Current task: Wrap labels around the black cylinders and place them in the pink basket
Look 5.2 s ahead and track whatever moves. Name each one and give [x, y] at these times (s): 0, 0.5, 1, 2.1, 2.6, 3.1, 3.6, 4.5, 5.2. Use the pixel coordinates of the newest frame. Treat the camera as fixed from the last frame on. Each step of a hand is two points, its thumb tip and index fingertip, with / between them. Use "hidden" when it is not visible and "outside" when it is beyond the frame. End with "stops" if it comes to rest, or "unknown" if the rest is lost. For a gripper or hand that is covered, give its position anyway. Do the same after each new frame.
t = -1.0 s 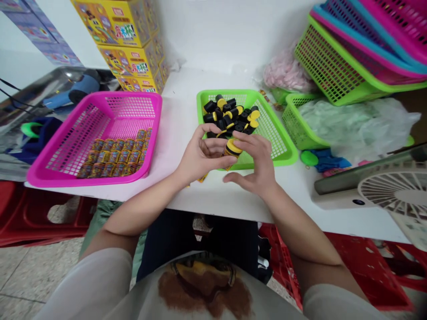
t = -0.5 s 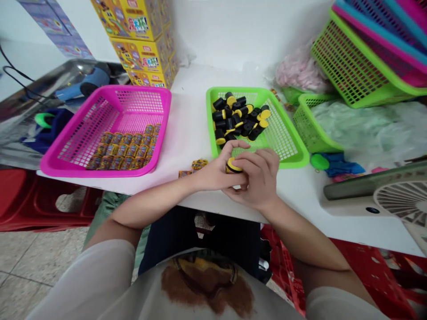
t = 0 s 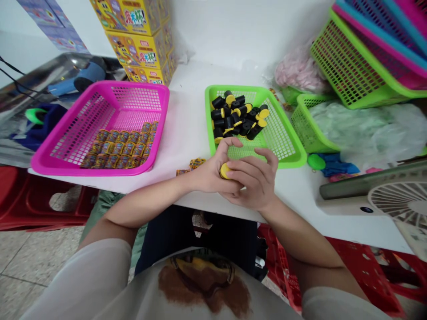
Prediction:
black cylinder with yellow lid and label: [227, 172] [225, 168] [227, 172] [137, 116] [137, 122] [137, 128] stops
black cylinder with yellow lid: hidden hidden hidden [221, 135] [256, 134] [254, 136] [249, 138] [251, 132] [239, 146]
yellow printed label sleeve: hidden hidden hidden hidden hidden [197, 167] [195, 165] [230, 146] [225, 148]
left hand: [241, 193]/[242, 156] [249, 182]/[233, 149] [251, 192]/[242, 151] [156, 111]/[140, 113] [151, 105]/[152, 105] [195, 169]/[203, 159] [191, 159]/[193, 160] [224, 148]/[226, 125] [230, 156]/[227, 116]
right hand: [221, 182]/[222, 176] [221, 180]/[217, 174] [225, 184]/[219, 179] [219, 144]/[215, 130] [244, 141]/[244, 129] [244, 139]/[242, 129] [242, 142]/[238, 133] [258, 128]/[252, 123] [235, 158]/[235, 140]

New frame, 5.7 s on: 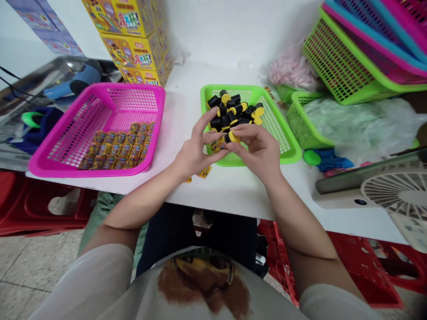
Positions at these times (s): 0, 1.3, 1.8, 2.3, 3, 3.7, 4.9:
black cylinder with yellow lid: [230, 137] [210, 164] [215, 170] [215, 170] [113, 102] hidden hidden
black cylinder with yellow lid: hidden hidden hidden hidden [223, 136] [230, 133] [266, 119]
yellow printed label sleeve: [220, 144] [209, 165] [212, 171] [213, 171] [116, 102] hidden hidden
left hand: [227, 151]/[215, 111] [233, 178]/[227, 124] [235, 186]/[232, 137] [231, 187]/[228, 142] [138, 117]/[131, 107] [149, 110]/[142, 96] [218, 127]/[233, 109]
right hand: [229, 147]/[231, 137] [212, 172]/[208, 166] [219, 180]/[208, 174] [221, 181]/[210, 178] [218, 139]/[216, 131] [226, 139]/[226, 132] [259, 124]/[269, 125]

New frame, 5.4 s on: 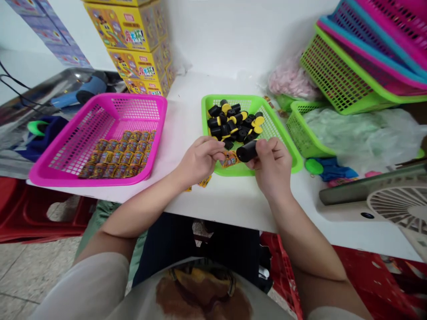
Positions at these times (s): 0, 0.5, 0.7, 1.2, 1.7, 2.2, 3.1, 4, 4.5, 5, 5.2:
black cylinder with yellow lid: [248, 152] [251, 153] [248, 153] [244, 153] [231, 160] [231, 156] [222, 169] [212, 169] [106, 121] [111, 128] [113, 130]
yellow printed label sleeve: [230, 159] [227, 162] [228, 163] [226, 159] [225, 159] [223, 159] [218, 172] [206, 172] hidden hidden hidden
left hand: [217, 152]/[224, 146] [220, 153]/[231, 145] [218, 154]/[230, 145] [232, 172]/[219, 124] [231, 174]/[238, 147] [232, 165]/[239, 142] [240, 186]/[234, 153] [226, 178]/[219, 164] [119, 127]/[116, 122] unknown
right hand: [261, 139]/[265, 157] [265, 144]/[270, 157] [259, 144]/[267, 158] [243, 157]/[258, 157] [224, 170]/[243, 170] [228, 162]/[235, 157] [216, 184]/[220, 166] [220, 174]/[224, 161] [243, 149]/[243, 151] [226, 148]/[230, 145] [227, 154]/[232, 154]

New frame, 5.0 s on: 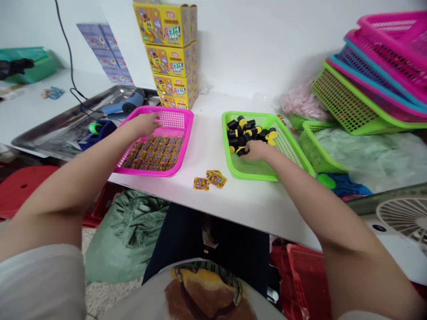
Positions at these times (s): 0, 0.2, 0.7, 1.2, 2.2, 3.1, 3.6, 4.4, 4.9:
black cylinder with yellow lid: [242, 151] [242, 155] [265, 150] [272, 148] [265, 153] [257, 156] [253, 151] [245, 166] [243, 169]
yellow printed label sleeve: [201, 184] [201, 184] [202, 182] [203, 180] [249, 159] [245, 159] [244, 156] [239, 172] hidden
right hand: [242, 157]/[245, 154] [242, 162]/[246, 162] [258, 159]/[258, 153] [262, 157]/[267, 136] [276, 151]/[264, 166] [250, 165]/[250, 152] [251, 168]/[255, 151] [240, 177]/[240, 166] [239, 184]/[237, 174]

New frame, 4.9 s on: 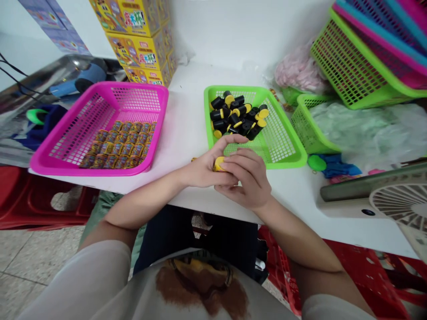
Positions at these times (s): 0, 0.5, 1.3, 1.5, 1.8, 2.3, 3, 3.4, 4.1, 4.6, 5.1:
black cylinder with yellow lid: [220, 165] [218, 172] [104, 115] hidden hidden hidden hidden [108, 125] stops
black cylinder with yellow lid: hidden hidden [233, 138] [233, 138] [235, 134] [239, 133] [260, 135] [270, 142] [253, 148] [252, 150] [243, 153]
yellow printed label sleeve: hidden hidden hidden hidden hidden [197, 165] [211, 151] [234, 149] [234, 155] [234, 157] [226, 156]
left hand: [240, 186]/[247, 146] [237, 192]/[243, 146] [112, 112]/[114, 117] unknown
right hand: [219, 179]/[215, 170] [221, 186]/[209, 180] [247, 141]/[243, 136] [244, 143]/[241, 141] [234, 141]/[230, 133] [234, 139]/[232, 128] [250, 140]/[255, 130] [286, 132]/[278, 143] [265, 144]/[263, 142] [266, 139]/[266, 156] [237, 161]/[246, 160]

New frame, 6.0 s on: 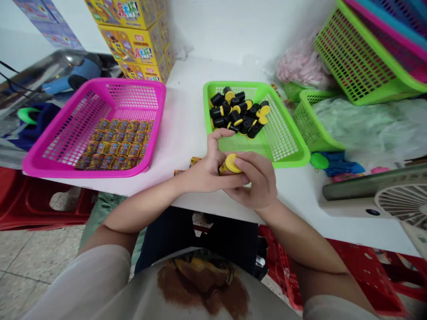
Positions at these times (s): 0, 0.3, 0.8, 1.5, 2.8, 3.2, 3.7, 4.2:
black cylinder with yellow lid: [231, 164] [231, 164] [230, 161] [223, 159] [223, 183] [184, 134] [152, 112] hidden
left hand: [247, 182]/[242, 137] [247, 179]/[246, 140] [227, 156]/[241, 139] [240, 172]/[231, 125] [242, 204]/[255, 158] [195, 145]/[190, 134] [157, 116]/[156, 113] [160, 108]/[150, 94]
right hand: [225, 180]/[238, 161] [225, 180]/[235, 158] [225, 175]/[232, 154] [220, 173]/[223, 159] [230, 189]/[219, 189] [231, 161]/[237, 143] [243, 148]/[241, 147] [232, 126]/[230, 116]

